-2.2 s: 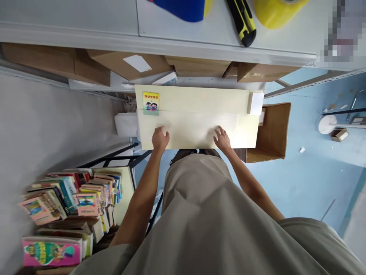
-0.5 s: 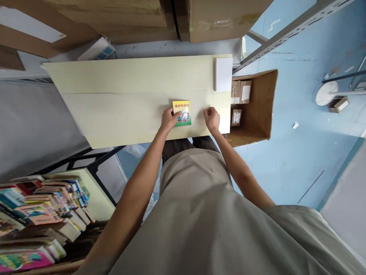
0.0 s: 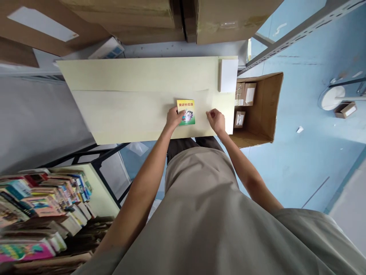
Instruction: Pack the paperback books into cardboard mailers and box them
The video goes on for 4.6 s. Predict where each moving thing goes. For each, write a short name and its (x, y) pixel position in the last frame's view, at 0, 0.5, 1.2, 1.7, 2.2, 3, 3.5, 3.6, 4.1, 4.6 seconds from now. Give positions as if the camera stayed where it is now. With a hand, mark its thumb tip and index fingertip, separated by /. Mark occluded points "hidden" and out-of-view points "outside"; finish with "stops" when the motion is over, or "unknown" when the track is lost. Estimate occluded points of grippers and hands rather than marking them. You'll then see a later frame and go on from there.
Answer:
small yellow and green paperback book: (186, 112) (185, 111) (185, 112) (185, 111) (181, 111) (177, 113) stops
translucent white foam wrapping sheet: (157, 115) (185, 104) (184, 109) (184, 107) (181, 109) (176, 111) (175, 109) stops
left hand: (185, 111)/(184, 111) (179, 108)/(181, 114) (175, 108)/(176, 110) (192, 124)/(188, 113) (185, 122)/(183, 115) (175, 120)/(182, 125) (168, 119)/(170, 115) (168, 119)/(171, 113) (139, 100)/(144, 98) outside
right hand: (206, 111)/(208, 116) (180, 114)/(181, 116) (190, 108)/(191, 112) (191, 110)/(191, 114) (185, 109)/(177, 109) (170, 95)/(172, 94) (180, 112)/(182, 112) (181, 110)/(182, 110) (161, 83)/(167, 77) unknown

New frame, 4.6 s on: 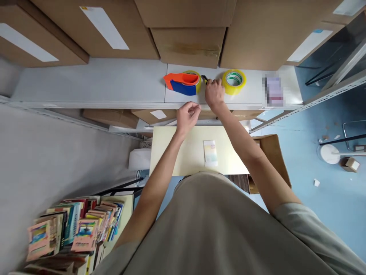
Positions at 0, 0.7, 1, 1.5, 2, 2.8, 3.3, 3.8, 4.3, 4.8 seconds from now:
small yellow and green paperback book: (210, 154) (210, 154) (210, 154) (210, 154) (210, 154) (210, 154) (210, 154) (210, 154) (212, 153) (217, 145)
translucent white foam wrapping sheet: (210, 153) (210, 153) (210, 153) (210, 153) (210, 153) (210, 153) (210, 153) (210, 153) (212, 151) (216, 144)
yellow and black utility knife: (209, 82) (222, 156) (215, 156) (204, 148) (205, 154) (213, 167) (214, 92) (213, 89) stops
left hand: (199, 106)/(200, 110) (202, 157)/(204, 155) (202, 156)/(205, 154) (196, 152)/(202, 147) (197, 153)/(202, 148) (198, 156)/(203, 147) (209, 119)/(211, 108) (204, 147)/(205, 142) (209, 162)/(210, 155) (212, 146)/(210, 148)
right hand: (203, 79)/(205, 83) (220, 153)/(222, 151) (213, 158)/(215, 155) (205, 150)/(206, 144) (206, 158)/(206, 152) (214, 172)/(213, 163) (215, 100)/(216, 93) (210, 113)/(208, 112) (214, 153)/(214, 153) (222, 145)/(219, 144)

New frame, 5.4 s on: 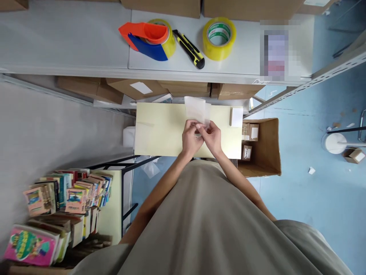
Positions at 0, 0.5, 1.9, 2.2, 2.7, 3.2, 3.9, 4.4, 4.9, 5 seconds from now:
small yellow and green paperback book: (198, 122) (197, 134) (146, 121) stops
translucent white foam wrapping sheet: (197, 115) (196, 130) (145, 119) stops
brown cardboard mailer box: hidden hidden hidden hidden hidden outside outside outside outside (55, 224)
left hand: (205, 129)/(204, 128) (188, 128)/(190, 131) (140, 125)/(141, 121) (139, 126)/(140, 122) (104, 157)/(107, 154) (20, 267)/(49, 249) outside outside outside/(13, 272) (72, 222)/(71, 215)
right hand: (197, 124)/(199, 125) (207, 124)/(206, 134) (153, 121)/(154, 121) (154, 121)/(154, 120) (119, 143)/(128, 141) (56, 227)/(75, 211) outside outside (61, 215)/(74, 192) (120, 184)/(130, 169)

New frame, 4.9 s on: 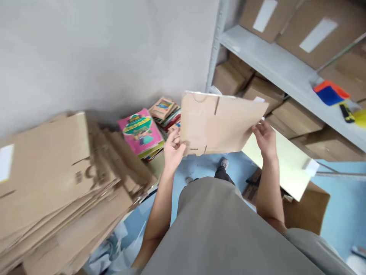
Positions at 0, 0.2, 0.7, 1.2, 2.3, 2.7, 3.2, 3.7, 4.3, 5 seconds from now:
brown cardboard mailer box: (220, 124) (253, 127) (291, 133) (286, 138) (285, 137) (289, 135) (288, 136) (294, 134) (290, 136) (288, 136)
left hand: (188, 141)/(182, 132) (218, 135)/(216, 131) (261, 130)/(261, 128) (265, 130)/(262, 130) (263, 132)/(262, 131) (266, 132)/(264, 130) (267, 132)/(264, 129) (270, 140)/(271, 124) (269, 134)/(268, 132) (272, 131)/(268, 132)
right hand: (252, 125)/(253, 120) (274, 137)/(273, 134) (300, 147)/(295, 148) unknown

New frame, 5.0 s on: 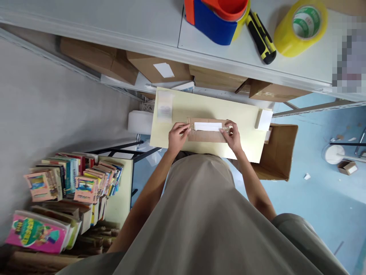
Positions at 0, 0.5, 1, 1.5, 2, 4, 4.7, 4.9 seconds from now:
orange and blue tape dispenser: (216, 18) (216, 18) (216, 18) (216, 18) (215, 16) (189, 148) (198, 135) (201, 135)
left hand: (189, 127)/(191, 126) (189, 129)/(192, 128) (188, 128)/(191, 127) (191, 89)/(199, 87) (198, 59)/(204, 61) (171, 133)/(176, 137) (183, 126)/(184, 130) (185, 125)/(186, 129)
right hand: (221, 129)/(224, 127) (223, 126)/(225, 126) (225, 127)/(224, 126) (246, 80)/(245, 69) (213, 35)/(220, 21) (179, 150)/(204, 151) (190, 139)/(209, 140) (193, 137)/(210, 139)

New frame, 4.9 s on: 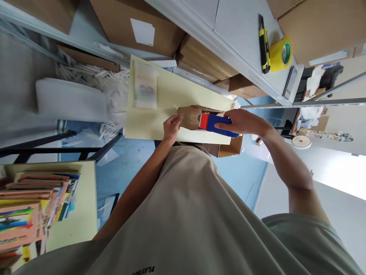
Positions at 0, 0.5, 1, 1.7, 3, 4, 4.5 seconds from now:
brown cardboard mailer box: (196, 118) (196, 115) (196, 114) (203, 116) (204, 119) (204, 123) (203, 123)
orange and blue tape dispenser: (220, 125) (217, 123) (216, 123) (219, 126) (230, 121) (250, 121) (238, 121)
left hand: (184, 113)/(181, 117) (185, 115)/(181, 114) (207, 132)/(193, 115) (213, 130)/(204, 102) (208, 133)/(203, 108) (203, 132)/(198, 111) (196, 133)/(198, 111)
right hand: (213, 126)/(225, 128) (210, 125)/(221, 126) (210, 125)/(222, 127) (214, 128)/(223, 128) (223, 124)/(228, 123) (247, 124)/(246, 124) (233, 124)/(235, 122)

